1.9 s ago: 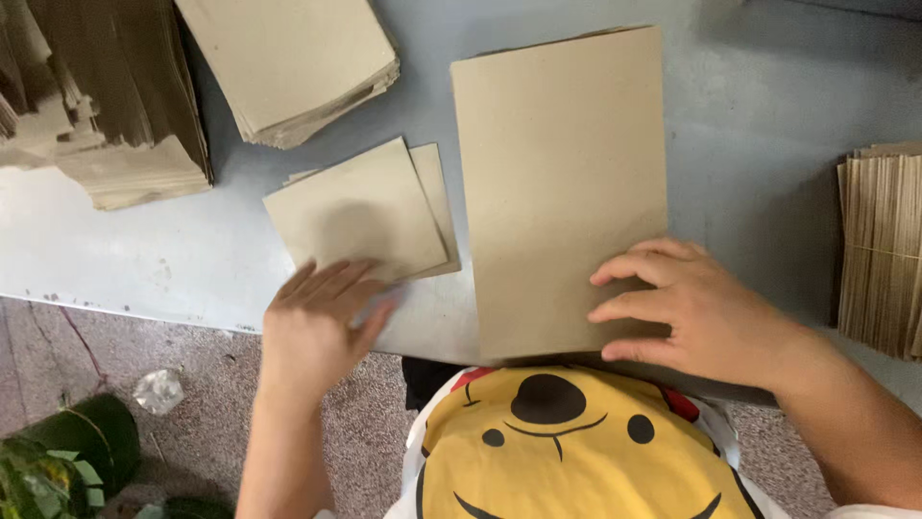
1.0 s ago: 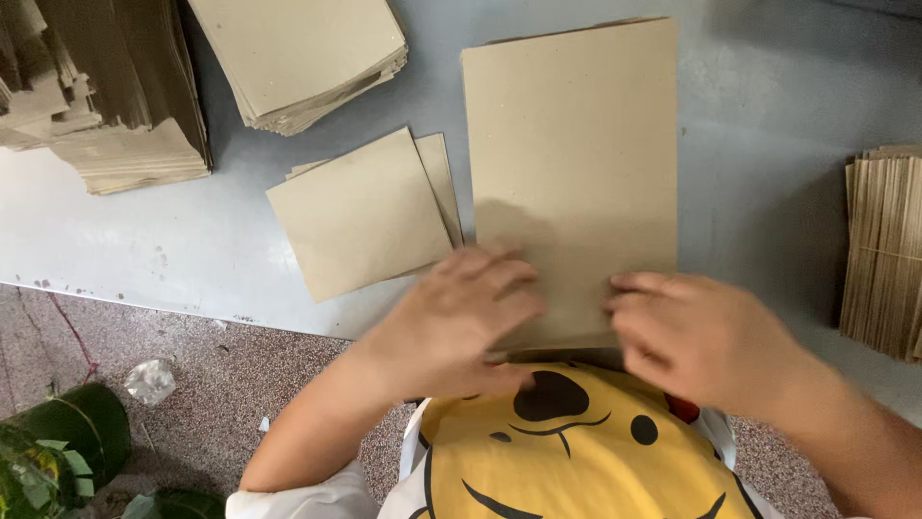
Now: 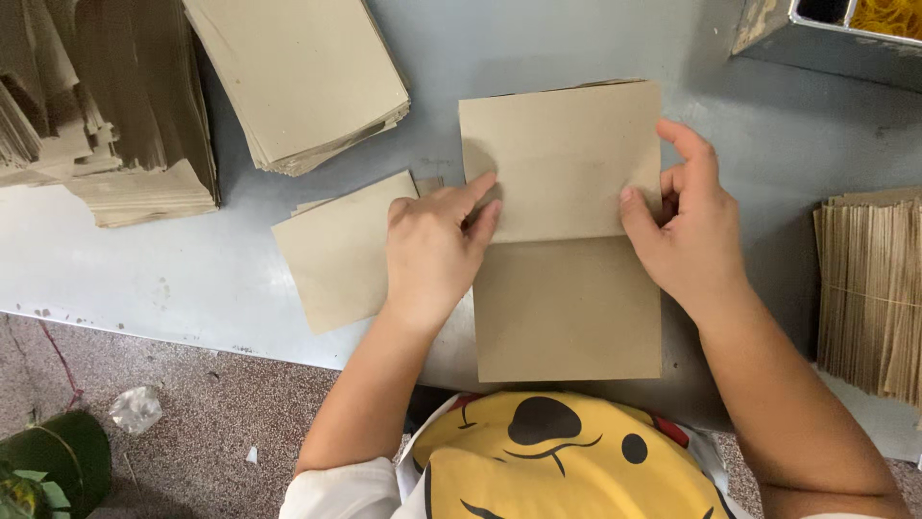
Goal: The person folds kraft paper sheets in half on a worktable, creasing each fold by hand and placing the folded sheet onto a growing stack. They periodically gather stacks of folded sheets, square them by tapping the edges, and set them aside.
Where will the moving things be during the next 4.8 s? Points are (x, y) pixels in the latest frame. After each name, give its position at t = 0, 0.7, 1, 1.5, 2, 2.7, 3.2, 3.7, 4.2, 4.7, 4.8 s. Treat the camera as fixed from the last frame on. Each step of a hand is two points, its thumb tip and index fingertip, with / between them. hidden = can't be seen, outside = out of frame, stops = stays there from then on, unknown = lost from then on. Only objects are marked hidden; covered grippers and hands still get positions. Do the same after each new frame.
kraft paper sheet: (562, 164) (560, 166) (560, 159) (373, 262) (354, 264) (354, 264) (354, 264) (354, 264) (354, 264) (354, 264) hidden
kraft paper sheet: (568, 310) (568, 310) (568, 310) (568, 310) (561, 207) (566, 165) (564, 163) (560, 164) (553, 180) (445, 214) (370, 240)
left hand: (494, 207)/(490, 179) (498, 251)/(488, 197) (536, 242)/(557, 217) (382, 344)/(394, 304) (492, 267)/(490, 241) (491, 204)/(487, 173) (516, 232)/(479, 177) (553, 261)/(558, 227) (506, 264)/(538, 232) (411, 287)/(432, 252) (360, 308)/(376, 277)
right hand: (628, 192)/(666, 125) (625, 347)/(643, 289) (592, 378)/(588, 341) (594, 381)/(587, 345) (646, 292)/(672, 241) (626, 180)/(701, 114) (542, 297)/(548, 238) (586, 382)/(590, 332) (591, 385)/(581, 341) (602, 382)/(586, 336) (600, 387)/(585, 338)

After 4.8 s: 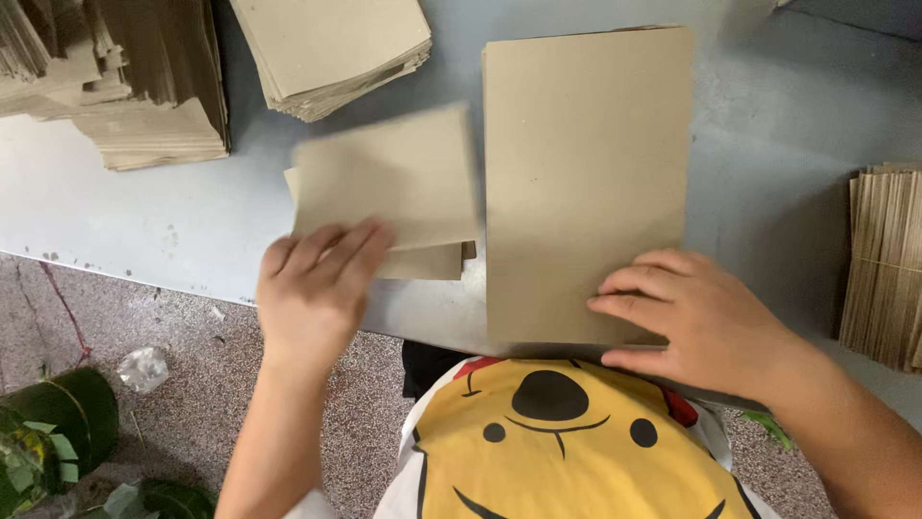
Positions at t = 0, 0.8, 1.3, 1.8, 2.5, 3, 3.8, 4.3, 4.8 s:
kraft paper sheet: (386, 185) (367, 199) (367, 199) (367, 199) (367, 199) hidden hidden hidden hidden
kraft paper sheet: (586, 185) (585, 186) (591, 135) (589, 121) (591, 121) (387, 195) (303, 172) hidden hidden
kraft paper sheet: hidden hidden (581, 274) (581, 274) (581, 274) (581, 274) (583, 191) (585, 196) (595, 124)
left hand: (371, 262)/(389, 230) (529, 331)/(544, 309) (502, 178)/(476, 131) (536, 180)/(506, 132) (544, 211)/(564, 177) (374, 259)/(388, 232) (530, 360)/(536, 320) (492, 288)/(511, 266) (507, 162)/(484, 128)
right hand: (612, 354)/(601, 305) (637, 347)/(610, 313) (677, 173)/(704, 129) (640, 171)/(656, 129) (602, 355)/(606, 304) (609, 359)/(593, 303) (615, 364)/(595, 301) (645, 357)/(601, 304) (660, 172)/(749, 78)

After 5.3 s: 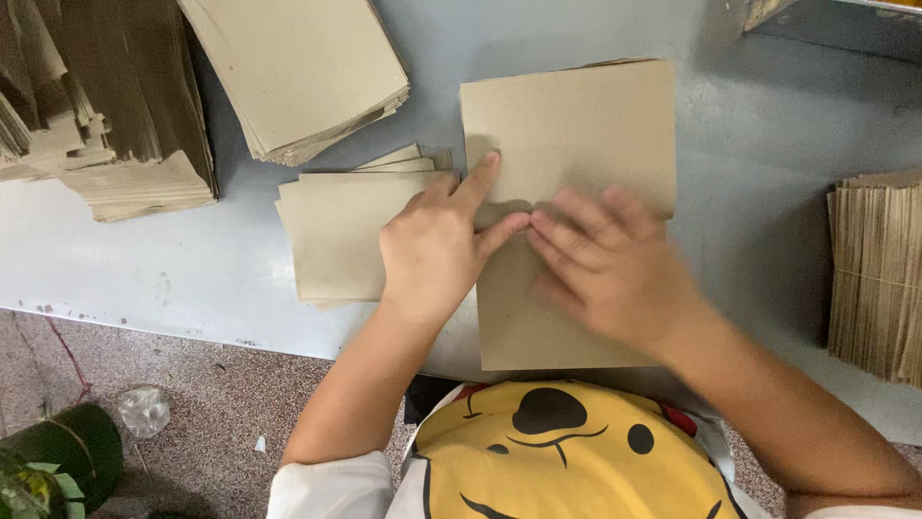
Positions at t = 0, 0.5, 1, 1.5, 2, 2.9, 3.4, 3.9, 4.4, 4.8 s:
kraft paper sheet: (569, 141) (567, 147) (404, 216) (361, 246) (361, 246) (361, 246) (361, 246) (361, 246) hidden hidden
kraft paper sheet: (540, 317) (540, 317) (540, 317) (568, 226) (571, 223) (567, 142) (567, 150) (568, 151) (383, 244) (352, 247)
kraft paper sheet: hidden hidden hidden hidden hidden (548, 313) (548, 313) (548, 313) (572, 230) (563, 217)
left hand: (518, 223)/(487, 160) (534, 245)/(540, 200) (367, 280)/(384, 248) (524, 384)/(534, 343) (518, 372)/(530, 338) (496, 197)/(483, 148) (509, 226)/(478, 169) (540, 238)/(549, 201) (377, 307)/(388, 274) (491, 263)/(489, 236)
right hand: (558, 264)/(556, 209) (598, 371)/(605, 310) (605, 362)/(591, 326) (607, 370)/(596, 339) (618, 369)/(605, 341) (641, 186)/(685, 85) (554, 296)/(552, 218) (589, 382)/(589, 328) (595, 358)/(595, 338) (642, 314)/(650, 258)

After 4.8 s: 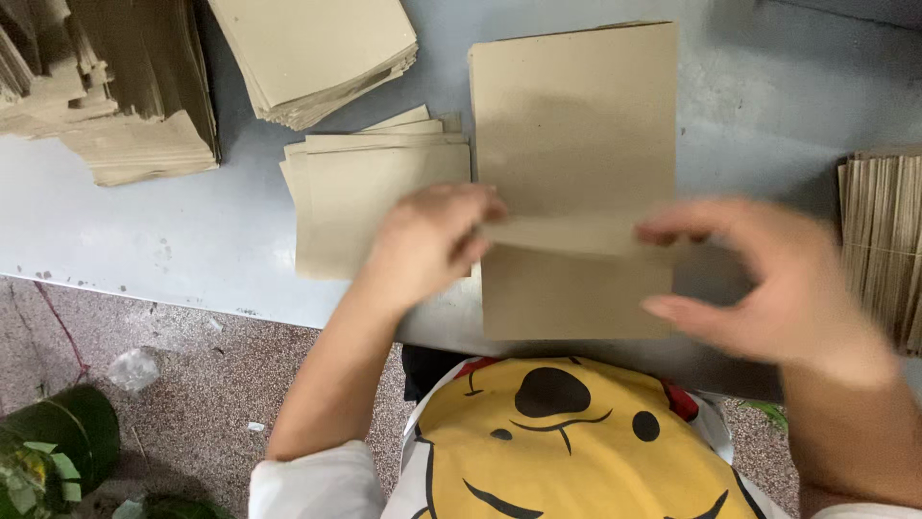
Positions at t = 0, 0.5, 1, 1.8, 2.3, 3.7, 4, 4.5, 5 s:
kraft paper sheet: (575, 166) (576, 109) (576, 103) (401, 190) (381, 199) (381, 199) (381, 199) (381, 199) hidden
kraft paper sheet: (573, 297) (573, 297) (573, 297) (573, 297) (573, 181) (574, 107) (575, 109) (547, 120) (380, 207)
left hand: (495, 236)/(495, 207) (507, 145)/(496, 118) (497, 194)/(464, 121) (375, 270)/(394, 236) (525, 353)/(541, 310) (521, 171)/(496, 118) (501, 199)/(469, 115) (518, 205)/(540, 173) (474, 336)/(468, 294)
right hand: (649, 287)/(659, 228) (649, 154)/(700, 77) (576, 273)/(577, 194) (596, 349)/(592, 298) (597, 350)/(591, 296) (602, 166)/(630, 99) (604, 270)/(632, 169) (592, 350)/(584, 304) (599, 351)/(580, 303)

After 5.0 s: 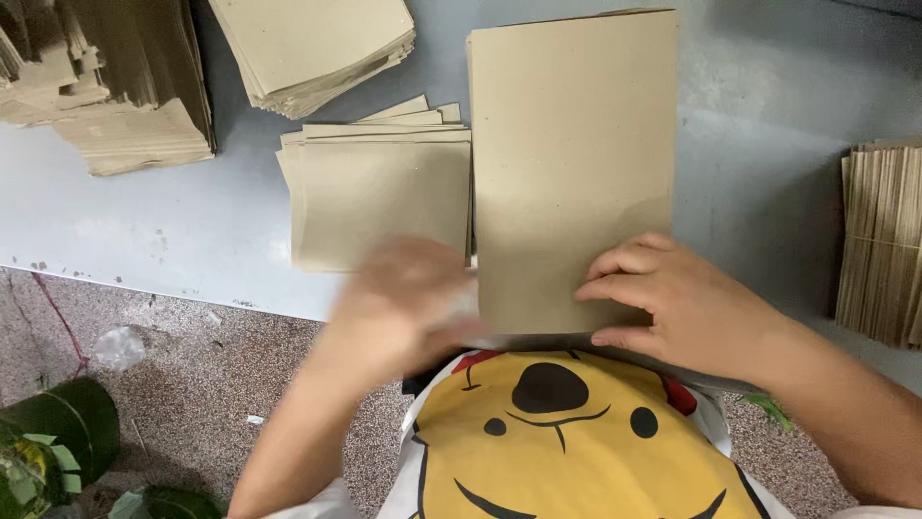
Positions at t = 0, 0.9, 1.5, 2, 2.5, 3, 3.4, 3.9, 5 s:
kraft paper sheet: (575, 173) (572, 173) (572, 156) (573, 108) (571, 109) (568, 94) (387, 215) (360, 208) (360, 208)
kraft paper sheet: hidden hidden (575, 260) (575, 260) (575, 260) (575, 260) (571, 172) (591, 108) (575, 107)
left hand: (471, 329)/(466, 286) (512, 342)/(526, 307) (484, 232)/(488, 221) (498, 131)/(495, 96) (499, 195)/(458, 113) (531, 194)/(570, 155) (375, 286)/(393, 248) (492, 164)/(476, 116) (518, 213)/(550, 171)
right hand: (598, 345)/(579, 297) (603, 339)/(583, 299) (659, 315)/(638, 225) (643, 135)/(698, 62) (614, 242)/(612, 189) (592, 342)/(588, 290) (597, 320)/(598, 305) (648, 173)/(689, 76) (597, 345)/(599, 286)

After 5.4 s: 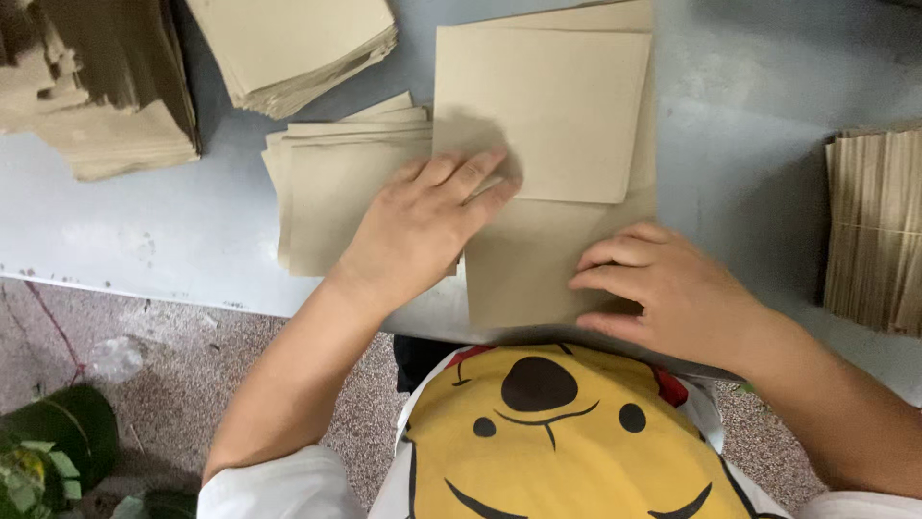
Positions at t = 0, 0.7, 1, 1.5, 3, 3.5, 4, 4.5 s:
kraft paper sheet: (539, 114) (358, 189) (358, 189) (358, 189) hidden hidden hidden hidden
kraft paper sheet: (555, 252) (564, 102) (556, 101) (556, 99) (376, 202) stops
kraft paper sheet: hidden (559, 240) (559, 240) (559, 240) (553, 170) (552, 171) (551, 165) (557, 108)
left hand: (463, 218)/(504, 179) (440, 239)/(456, 202) (520, 197)/(549, 149) (526, 227)/(532, 160) (510, 340)/(511, 308) (488, 331)/(493, 315) (517, 332)/(500, 302) (473, 157)/(445, 132)
right hand: (588, 325)/(582, 289) (624, 43)/(623, 45) (591, 32)/(586, 27) (550, 159)/(553, 95) (599, 321)/(597, 304) (609, 335)/(597, 312) (614, 302)/(614, 288) (632, 184)/(655, 143)

